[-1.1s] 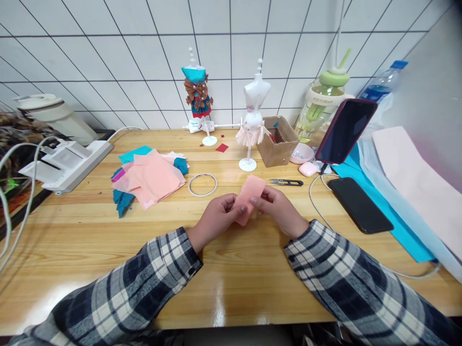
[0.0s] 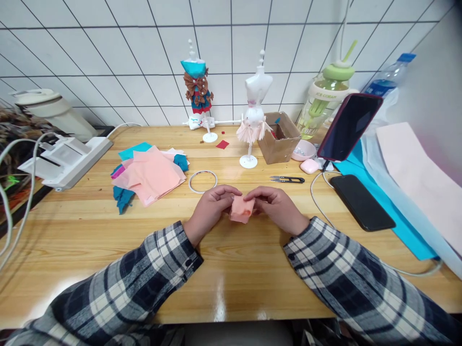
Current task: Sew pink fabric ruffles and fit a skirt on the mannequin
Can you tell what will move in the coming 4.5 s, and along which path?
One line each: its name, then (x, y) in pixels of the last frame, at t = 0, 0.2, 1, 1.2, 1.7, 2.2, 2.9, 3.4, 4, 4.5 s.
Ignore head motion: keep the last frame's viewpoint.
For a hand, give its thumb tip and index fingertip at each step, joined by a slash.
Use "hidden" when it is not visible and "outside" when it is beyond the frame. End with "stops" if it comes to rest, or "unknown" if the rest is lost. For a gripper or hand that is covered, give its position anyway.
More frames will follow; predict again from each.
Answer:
small pink fabric piece: (242, 209) (241, 203) (248, 198) (248, 194) (250, 202) (245, 194) (230, 184) (231, 184) (234, 186) (236, 189)
black thread snips: (288, 179) (288, 179) (288, 179) (288, 179) (288, 179) (288, 179) (280, 183) (259, 198) stops
left hand: (239, 198)/(239, 195) (236, 189)/(241, 191) (250, 202)/(246, 207) (252, 205)/(249, 206) (255, 214)/(252, 211) (247, 201)/(248, 204) (230, 189)/(233, 189) (233, 188)/(236, 191) (237, 191)/(238, 197) (239, 195)/(241, 201)
right hand: (250, 201)/(244, 200) (254, 200)/(244, 200) (250, 192)/(251, 199) (251, 190)/(251, 194) (253, 188)/(254, 195) (268, 179)/(264, 174) (275, 187)/(278, 189) (255, 202)/(255, 206) (254, 201)/(252, 204) (261, 190)/(255, 203)

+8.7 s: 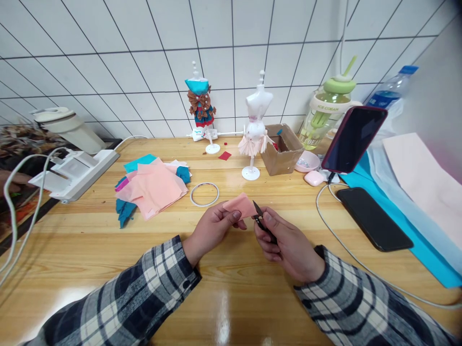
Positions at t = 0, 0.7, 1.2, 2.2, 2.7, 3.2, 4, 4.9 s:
small pink fabric piece: (240, 206) (242, 207) (236, 216) (236, 223) (236, 224) (234, 224) stops
black thread snips: (262, 221) (262, 222) (256, 224) (254, 233) stops
left hand: (244, 212)/(246, 218) (245, 214)/(246, 222) (214, 223)/(223, 176) (242, 223)/(243, 227) (241, 223)/(241, 229) (241, 223)/(240, 229) (240, 222)/(239, 225) (238, 222)/(238, 225)
right hand: (263, 212)/(259, 223) (263, 212)/(258, 222) (256, 218)/(251, 226) (251, 222)/(250, 232) (251, 224)/(248, 233) (249, 223)/(250, 234) (250, 224)/(251, 235) (251, 225)/(253, 237)

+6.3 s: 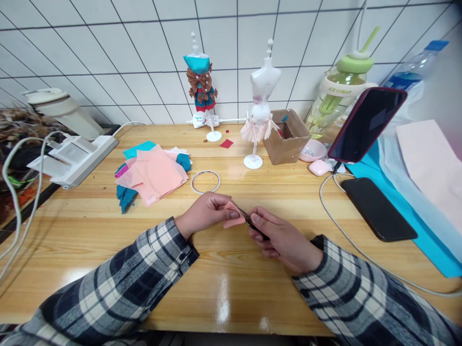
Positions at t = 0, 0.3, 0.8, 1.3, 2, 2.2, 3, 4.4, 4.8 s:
small pink fabric piece: (233, 214) (235, 216) (235, 216) (238, 221) (237, 220) (237, 221) (238, 213) (273, 184) (271, 183)
black thread snips: (252, 223) (252, 222) (251, 222) (247, 219) (250, 221) (250, 222) (258, 214) (296, 180) (287, 187)
pink fabric sheet: (161, 173) (161, 173) (161, 173) (161, 173) (161, 173) (161, 173) (161, 173) (161, 173) (151, 163)
left hand: (240, 215)/(240, 219) (242, 217)/(241, 220) (243, 218)/(240, 221) (244, 221)/(242, 224) (244, 221)/(241, 225) (244, 221)/(241, 225) (246, 213)/(244, 217) (212, 190)/(212, 185) (173, 177)/(165, 178)
right hand: (249, 213)/(251, 225) (249, 214)/(251, 225) (249, 213)/(251, 224) (246, 213)/(248, 220) (248, 212)/(249, 221) (248, 212)/(249, 221) (244, 217)/(246, 212) (281, 184)/(283, 183) (284, 190)/(279, 181)

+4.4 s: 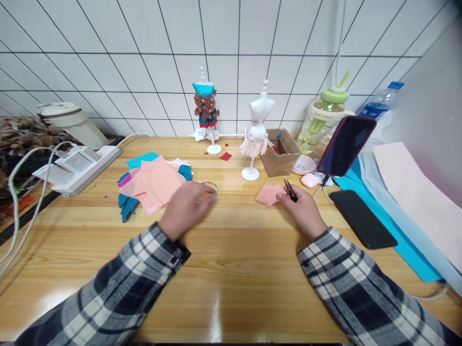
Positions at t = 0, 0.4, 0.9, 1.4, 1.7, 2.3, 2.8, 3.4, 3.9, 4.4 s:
small pink fabric piece: (270, 195) (268, 194) (280, 188) stops
black thread snips: (291, 191) (283, 198) (279, 196) (280, 195) stops
pink fabric sheet: (161, 182) (158, 174) (160, 178) (243, 212) (241, 215) (246, 212) (248, 216) (246, 213) stops
left hand: (215, 199)/(214, 195) (177, 187)/(168, 187) (176, 180)/(175, 179) (221, 201)/(228, 196) (225, 204)/(225, 202) (237, 229)/(238, 231) (235, 224)/(243, 212) (236, 212)/(241, 196) (246, 231)/(242, 229) (243, 227)/(242, 223)
right hand: (277, 195)/(279, 194) (280, 200)/(275, 192) (276, 201)/(275, 189) (283, 201)/(276, 186) (252, 242)/(245, 221) (249, 245)/(244, 221) (262, 228)/(244, 220) (255, 209)/(252, 207) (251, 211)/(251, 210) (258, 212)/(254, 205)

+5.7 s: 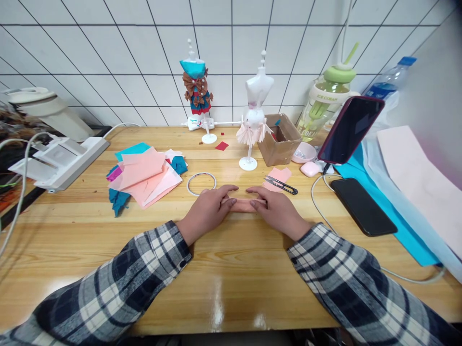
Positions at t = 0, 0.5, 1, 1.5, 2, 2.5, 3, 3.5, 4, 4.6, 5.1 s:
pink fabric sheet: (243, 205) (247, 206) (248, 208) (247, 207) (254, 207) (254, 209) (255, 204) (254, 204) (252, 209) (249, 219) (246, 217)
left hand: (234, 200)/(237, 192) (249, 231)/(246, 203) (243, 218)/(246, 203) (242, 215)/(245, 205) (252, 215)/(250, 223) (257, 219)/(249, 231) (256, 222)/(253, 232) (252, 212)/(249, 225) (250, 209)/(249, 224) (250, 214)/(252, 221) (245, 211)/(252, 215)
right hand: (253, 201)/(248, 190) (255, 201)/(250, 189) (253, 219)/(250, 197) (258, 207)/(256, 210) (251, 208)/(242, 209) (253, 198)/(253, 212) (251, 202)/(247, 212) (250, 204)/(244, 209) (248, 207)/(244, 207) (250, 217)/(235, 204) (251, 218)/(233, 202)

